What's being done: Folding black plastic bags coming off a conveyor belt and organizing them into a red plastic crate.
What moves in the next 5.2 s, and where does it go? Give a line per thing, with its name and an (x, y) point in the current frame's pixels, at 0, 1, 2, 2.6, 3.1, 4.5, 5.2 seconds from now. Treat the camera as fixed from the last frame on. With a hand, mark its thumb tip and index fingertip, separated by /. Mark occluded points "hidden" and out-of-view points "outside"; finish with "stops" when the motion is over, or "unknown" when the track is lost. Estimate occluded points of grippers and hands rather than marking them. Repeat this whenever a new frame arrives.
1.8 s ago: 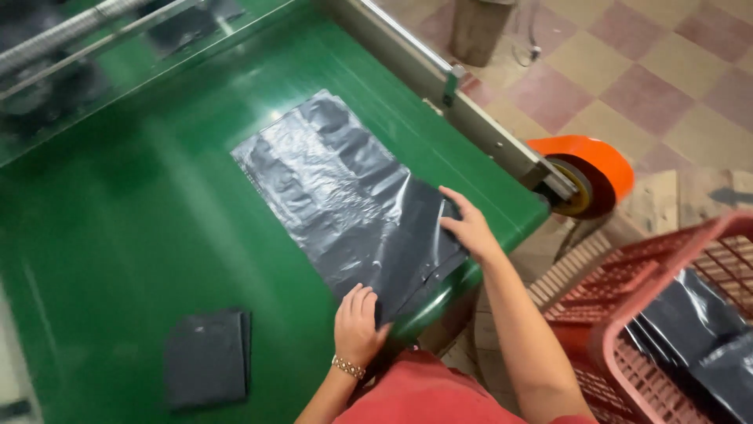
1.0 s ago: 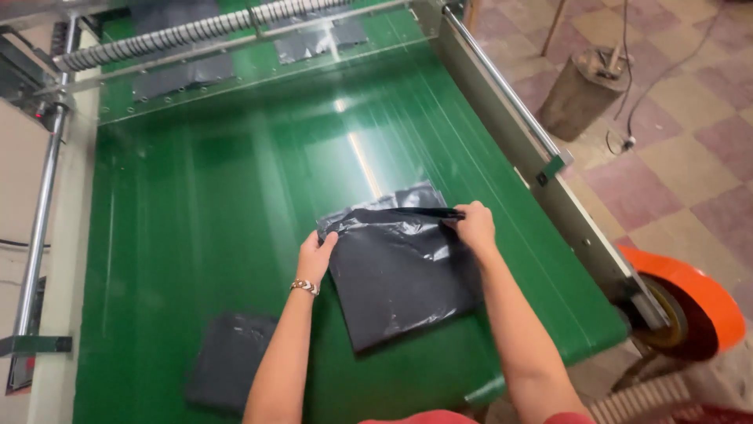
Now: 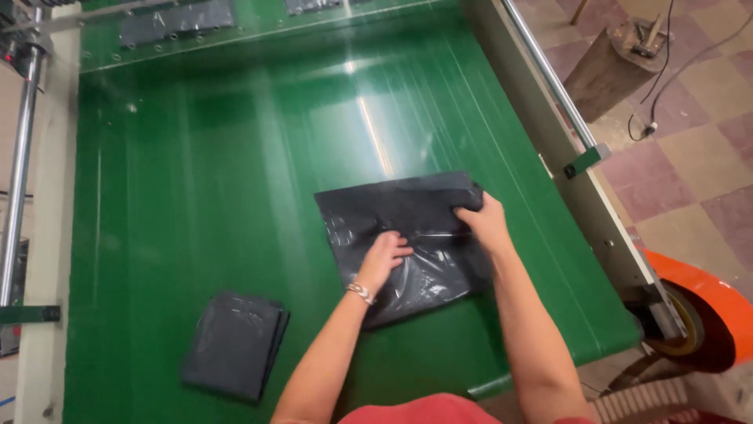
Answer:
folded black plastic bag: (234, 345) (234, 345) (234, 345) (234, 345) (254, 352) (321, 377) (278, 398)
black plastic bag: (406, 241) (418, 275) (413, 278) (415, 305) (419, 314) (451, 341) (336, 404)
left hand: (390, 237)/(401, 237) (357, 322)/(363, 305) (404, 314)/(379, 273) (382, 357)/(372, 358) (232, 356)/(214, 348) (312, 364)/(306, 353) outside
right hand: (457, 212)/(463, 200) (485, 274)/(479, 265) (436, 270)/(447, 233) (412, 361)/(396, 352) (426, 356)/(428, 366) (472, 331)/(463, 314) outside

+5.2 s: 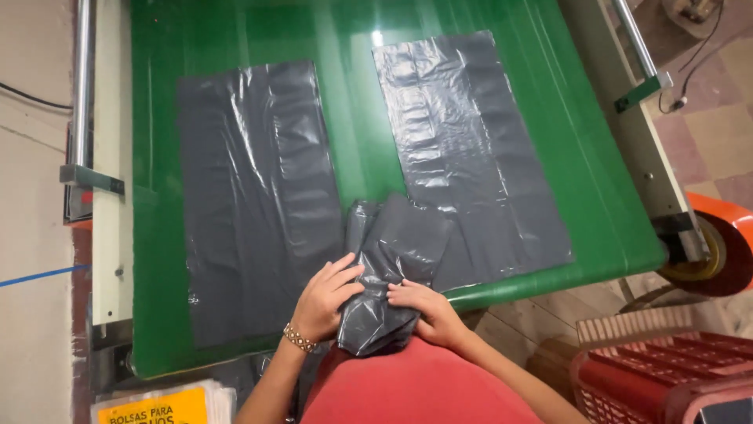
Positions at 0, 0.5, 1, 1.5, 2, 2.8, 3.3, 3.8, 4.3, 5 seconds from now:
folded black plastic bag: (360, 224) (360, 224) (360, 224) (373, 233) (383, 241) (564, 372) outside hidden hidden hidden
black plastic bag: (398, 271) (411, 244) (436, 268) (417, 254) (389, 242) (517, 338) outside hidden hidden hidden
black plastic bag: (259, 200) (259, 200) (259, 200) (259, 200) (259, 200) (259, 200) (259, 200) (259, 200) (260, 207) (280, 233)
left hand: (361, 298)/(362, 290) (379, 238)/(369, 238) (417, 280)/(400, 283) (361, 229)/(350, 230) (375, 222)/(351, 217) (479, 305)/(444, 271) (502, 378)/(502, 380) (357, 352)/(333, 319) (337, 334)/(315, 297) (211, 362)/(223, 346)
right hand: (410, 312)/(389, 301) (432, 259)/(427, 256) (449, 275)/(466, 242) (452, 242)/(450, 227) (405, 223)/(408, 212) (604, 394)/(602, 383) outside outside/(672, 329) (346, 249)/(348, 260) (371, 306)/(362, 296)

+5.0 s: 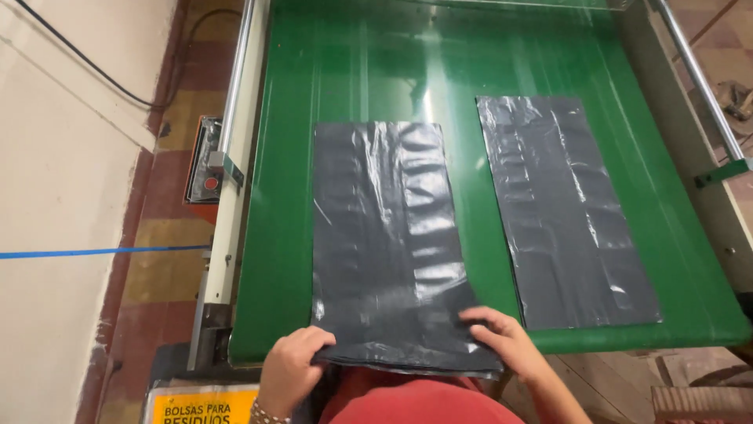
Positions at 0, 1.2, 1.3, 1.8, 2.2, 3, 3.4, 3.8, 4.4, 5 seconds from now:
black plastic bag: (391, 245) (386, 205) (382, 202) (374, 238) (380, 204) (383, 225) (402, 247) (408, 241) (379, 244) (379, 244)
black plastic bag: (562, 212) (562, 212) (562, 212) (562, 212) (562, 212) (562, 212) (562, 212) (562, 212) (546, 206) (551, 235)
left hand: (317, 358)/(332, 344) (366, 155)/(357, 157) (352, 164)/(378, 190) (294, 182)/(332, 190) (400, 201)/(412, 202) (346, 261)/(336, 229) (384, 288)/(381, 289) (386, 231)/(372, 236) (560, 355)/(561, 304) (539, 269)/(530, 268)
right hand: (473, 329)/(462, 318) (421, 160)/(426, 149) (419, 161)/(420, 153) (440, 221)/(438, 216) (428, 156)/(427, 147) (434, 246)/(430, 243) (378, 295)/(369, 289) (427, 266)/(433, 267) (638, 287)/(639, 294) (659, 284)/(652, 261)

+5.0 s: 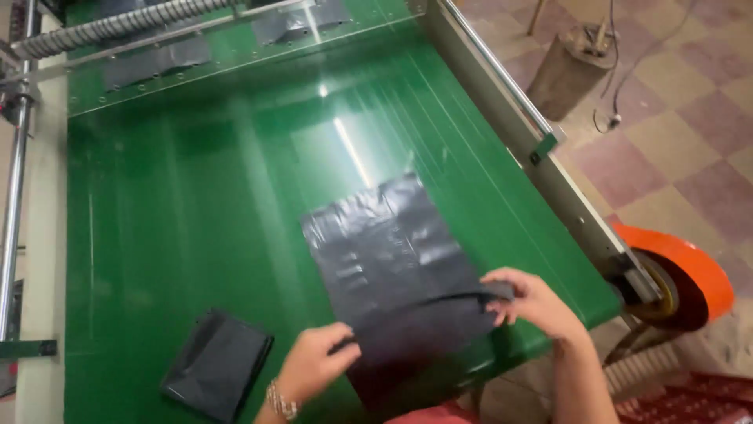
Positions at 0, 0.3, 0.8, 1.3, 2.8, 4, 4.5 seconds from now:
black plastic bag: (218, 365) (218, 365) (218, 365) (218, 365) (218, 365) (226, 363) outside
black plastic bag: (394, 283) (398, 279) (398, 283) (399, 299) (430, 279) (268, 334) (352, 383)
left hand: (358, 349)/(351, 350) (326, 241)/(323, 241) (361, 264)/(361, 260) (327, 304)/(343, 297) (396, 266)/(383, 263) (220, 337)/(198, 328) outside/(320, 383)
right hand: (493, 309)/(483, 284) (422, 207)/(429, 203) (402, 210)/(403, 199) (460, 295)/(452, 294) (441, 295)/(433, 291) (235, 366)/(250, 323) outside

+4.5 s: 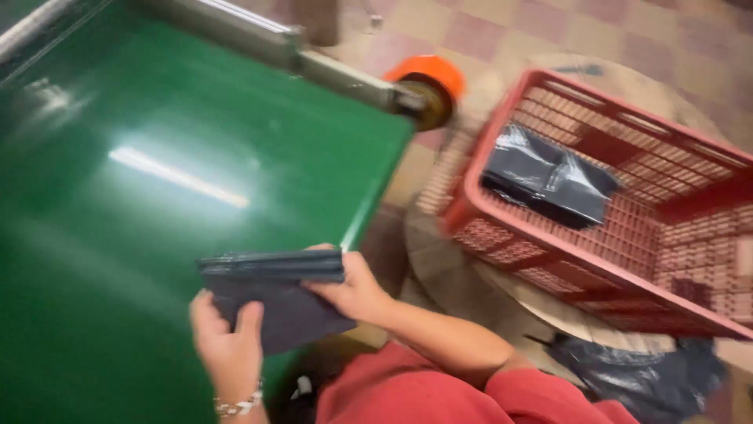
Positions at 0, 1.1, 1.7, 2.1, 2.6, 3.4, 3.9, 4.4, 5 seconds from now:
black plastic bag: hidden outside outside outside outside (12, 422) (59, 345) (66, 332) (46, 374)
left hand: (255, 306)/(219, 288) (304, 358)/(310, 355) outside (100, 408)/outside outside outside outside outside outside/(22, 408)
right hand: (302, 282)/(298, 264) (412, 148)/(405, 120) (197, 342)/(197, 326) (220, 351)/(235, 333) (197, 351)/(216, 341) (213, 323)/(218, 355) (58, 241)/(86, 263) (66, 268)/(64, 248) (148, 302)/(126, 310)

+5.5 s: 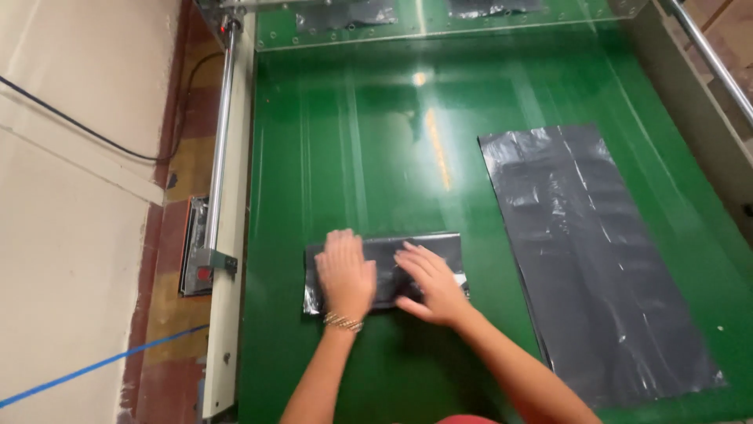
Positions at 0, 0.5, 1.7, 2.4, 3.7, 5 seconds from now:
black plastic bag: (386, 273) (374, 276) (379, 337) stops
black plastic bag: (588, 261) (588, 261) (560, 249) (574, 253) (543, 252) (537, 277)
left hand: (372, 261)/(357, 237) (343, 317)/(338, 286) (396, 330)/(379, 318) (568, 389)/(575, 381) (552, 232)/(556, 232) (508, 264)/(497, 251)
right hand: (392, 301)/(395, 260) (415, 272)/(428, 237) (678, 347)/(724, 357) (734, 348)/(729, 339) (580, 207)/(589, 192) (642, 305)/(634, 300)

